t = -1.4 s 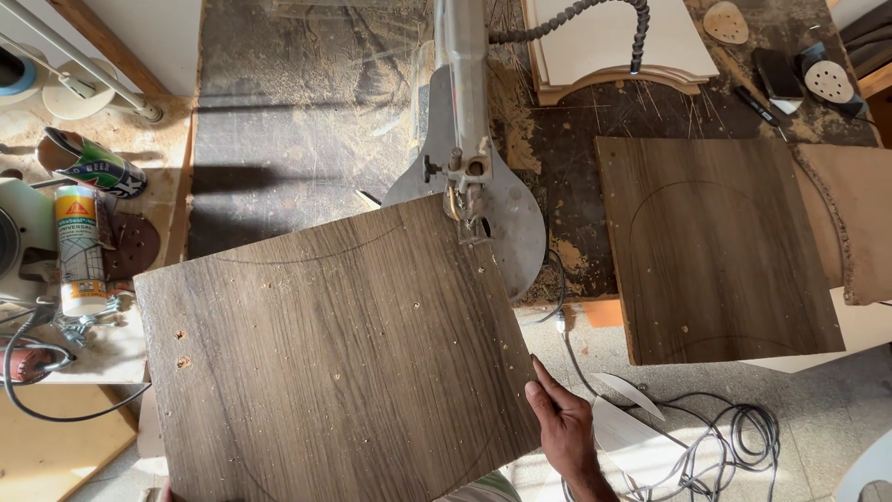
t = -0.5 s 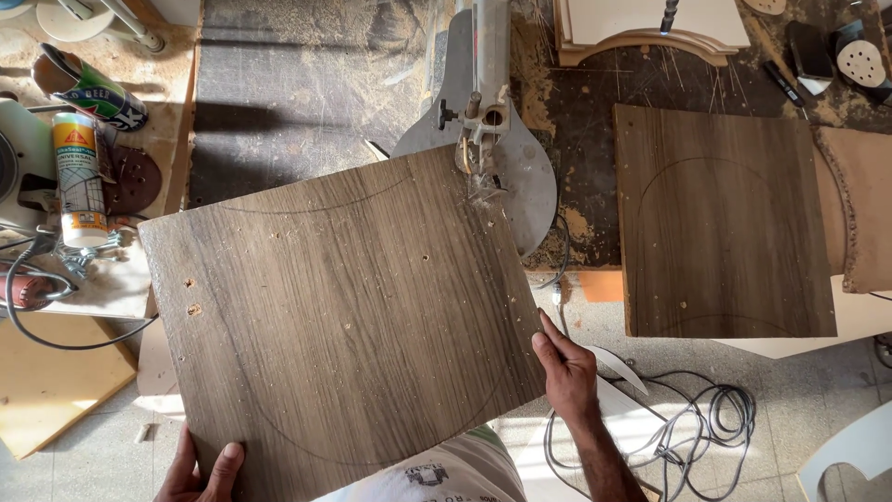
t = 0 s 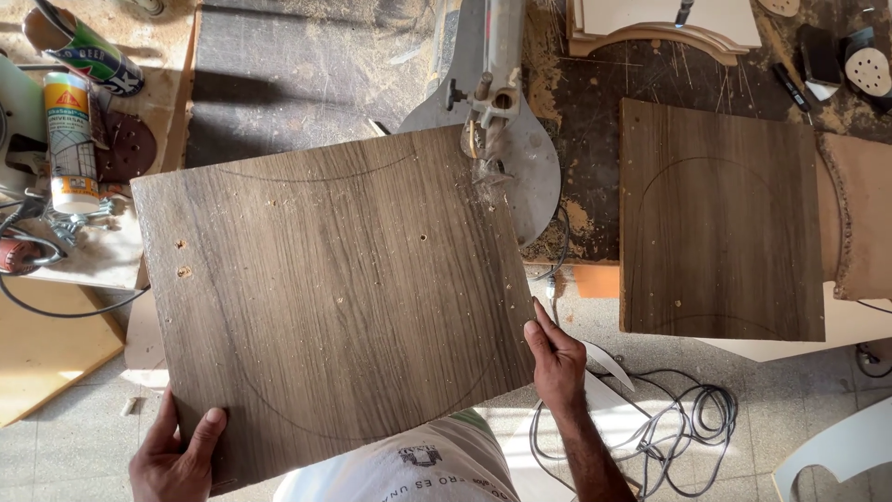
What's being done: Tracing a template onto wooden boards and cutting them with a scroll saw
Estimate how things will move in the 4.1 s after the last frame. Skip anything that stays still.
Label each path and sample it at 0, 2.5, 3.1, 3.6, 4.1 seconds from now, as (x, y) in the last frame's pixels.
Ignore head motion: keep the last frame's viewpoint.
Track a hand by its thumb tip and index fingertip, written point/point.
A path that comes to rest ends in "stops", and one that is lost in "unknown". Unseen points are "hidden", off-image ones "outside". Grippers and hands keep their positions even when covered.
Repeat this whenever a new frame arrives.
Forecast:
left hand: (217, 411)/(174, 385) (220, 407)/(193, 373) (219, 402)/(185, 371) (221, 393)/(183, 364) (214, 391)/(177, 362)
right hand: (531, 328)/(538, 304) (531, 318)/(537, 295) (530, 314)/(536, 291) stops

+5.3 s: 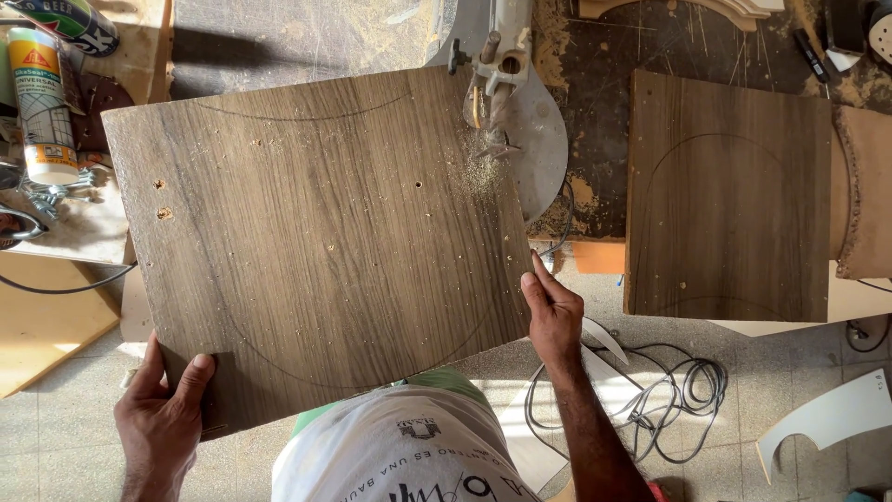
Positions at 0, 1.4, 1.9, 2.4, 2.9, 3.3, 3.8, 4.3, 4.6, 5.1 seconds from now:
wood-grain board with traced curves and chipped holes: (330, 243) (330, 248) (334, 245) (334, 241) (333, 237) (334, 238) (334, 234) (333, 230) (331, 224) (328, 220)
left hand: (202, 358)/(165, 327) (207, 368)/(169, 342) (211, 363)/(166, 341) (214, 361)/(174, 335) (212, 360)/(174, 334) (215, 361)/(173, 334) (215, 356)/(175, 327) (214, 353)/(173, 327) (211, 345)/(171, 316) (205, 339)/(165, 317)
right hand: (528, 279)/(537, 257) (526, 280)/(534, 258) (531, 274)/(538, 251) (529, 270)/(538, 249) (531, 266)/(538, 245) (532, 264)/(539, 244) (532, 261)/(536, 240) stops

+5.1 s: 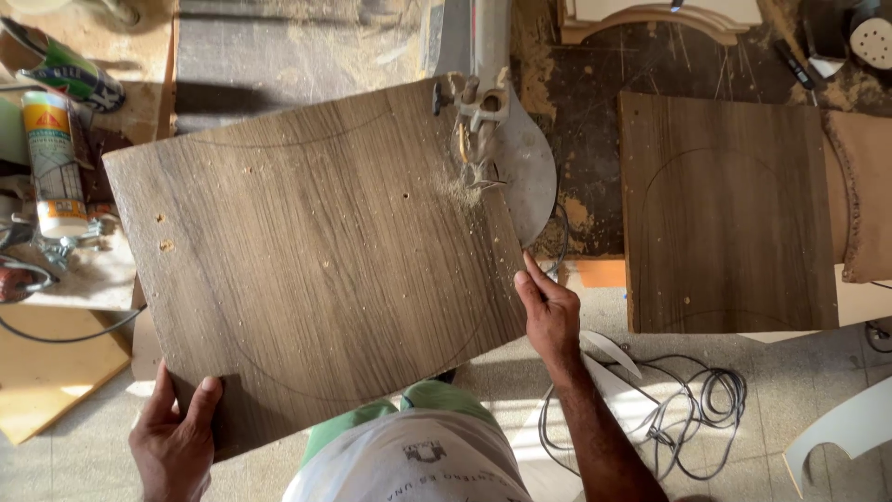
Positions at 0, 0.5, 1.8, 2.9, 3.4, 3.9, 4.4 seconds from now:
wood-grain board with traced curves and chipped holes: (326, 257) (323, 257) (328, 252) (326, 244) (327, 235) stops
right hand: (523, 280)/(530, 257) (520, 278)/(527, 256) (542, 319)/(534, 295) (546, 310)/(535, 284) (544, 305)/(532, 281) (540, 302)/(530, 278) (538, 300)/(529, 276)

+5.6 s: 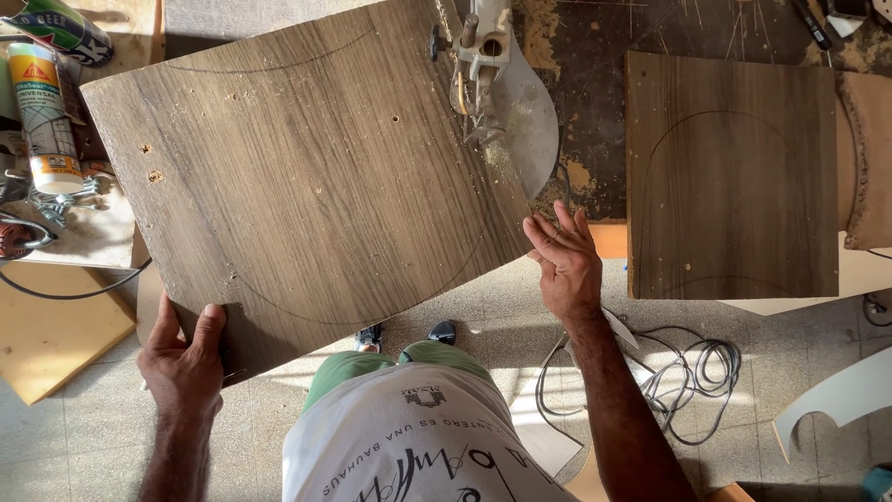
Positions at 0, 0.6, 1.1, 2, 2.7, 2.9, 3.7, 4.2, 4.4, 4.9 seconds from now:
wood-grain board with traced curves and chipped holes: (318, 185) (318, 181) (319, 181) (316, 167) (313, 158) stops
left hand: (213, 308)/(175, 284) (214, 308)/(178, 282) (216, 306)/(180, 281) (206, 291)/(174, 263) (199, 279)/(164, 252) (200, 276)/(166, 247) (202, 273)/(163, 254) (202, 271)/(172, 245) (202, 270)/(169, 245) (210, 273)/(195, 266)
right hand: (543, 247)/(528, 219) (539, 243)/(529, 215) (542, 239)/(528, 211) (542, 234)/(525, 207) (539, 229)/(522, 202) (542, 226)/(522, 200) (540, 221)/(521, 195) (539, 217)/(521, 191) (541, 215)/(522, 188) (533, 210)/(521, 181)

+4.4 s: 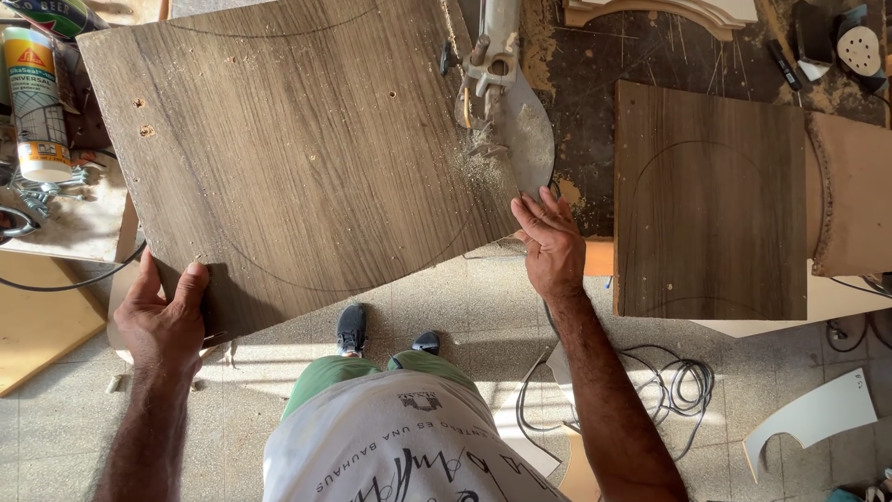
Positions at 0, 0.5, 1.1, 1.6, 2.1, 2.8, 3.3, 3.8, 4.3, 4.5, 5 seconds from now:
left hand: (197, 265)/(164, 239) (204, 269)/(189, 261) (183, 275)/(183, 270) (202, 259)/(196, 256) (212, 260)/(207, 258) (213, 259)/(209, 257) (217, 261)/(212, 261) (218, 263)/(214, 263) (224, 270)/(223, 271) (227, 272)/(225, 274) (230, 273)/(227, 277)
right hand: (534, 228)/(518, 201) (528, 222)/(518, 194) (512, 233)/(512, 198) (521, 219)/(517, 195) (529, 208)/(521, 185) (527, 202)/(521, 176) (527, 199)/(521, 172) (528, 192)/(520, 167) (528, 187)/(522, 161) (529, 186)/(521, 160) (530, 178)/(520, 152)

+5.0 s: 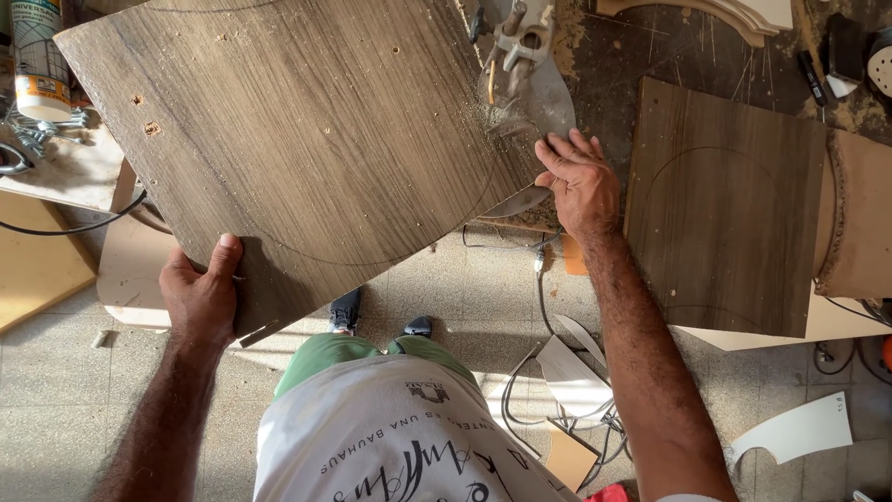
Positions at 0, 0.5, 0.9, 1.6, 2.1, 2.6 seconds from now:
left hand: (229, 235)/(226, 239) (234, 238)/(229, 238) (250, 240)/(241, 261) (255, 247)/(247, 268) (256, 252)/(247, 275) (263, 258)/(254, 277)
right hand: (547, 167)/(540, 139) (550, 161)/(540, 132) (539, 159)/(538, 130) (538, 152)/(537, 121) (539, 148)/(538, 115) (541, 139)/(539, 109)

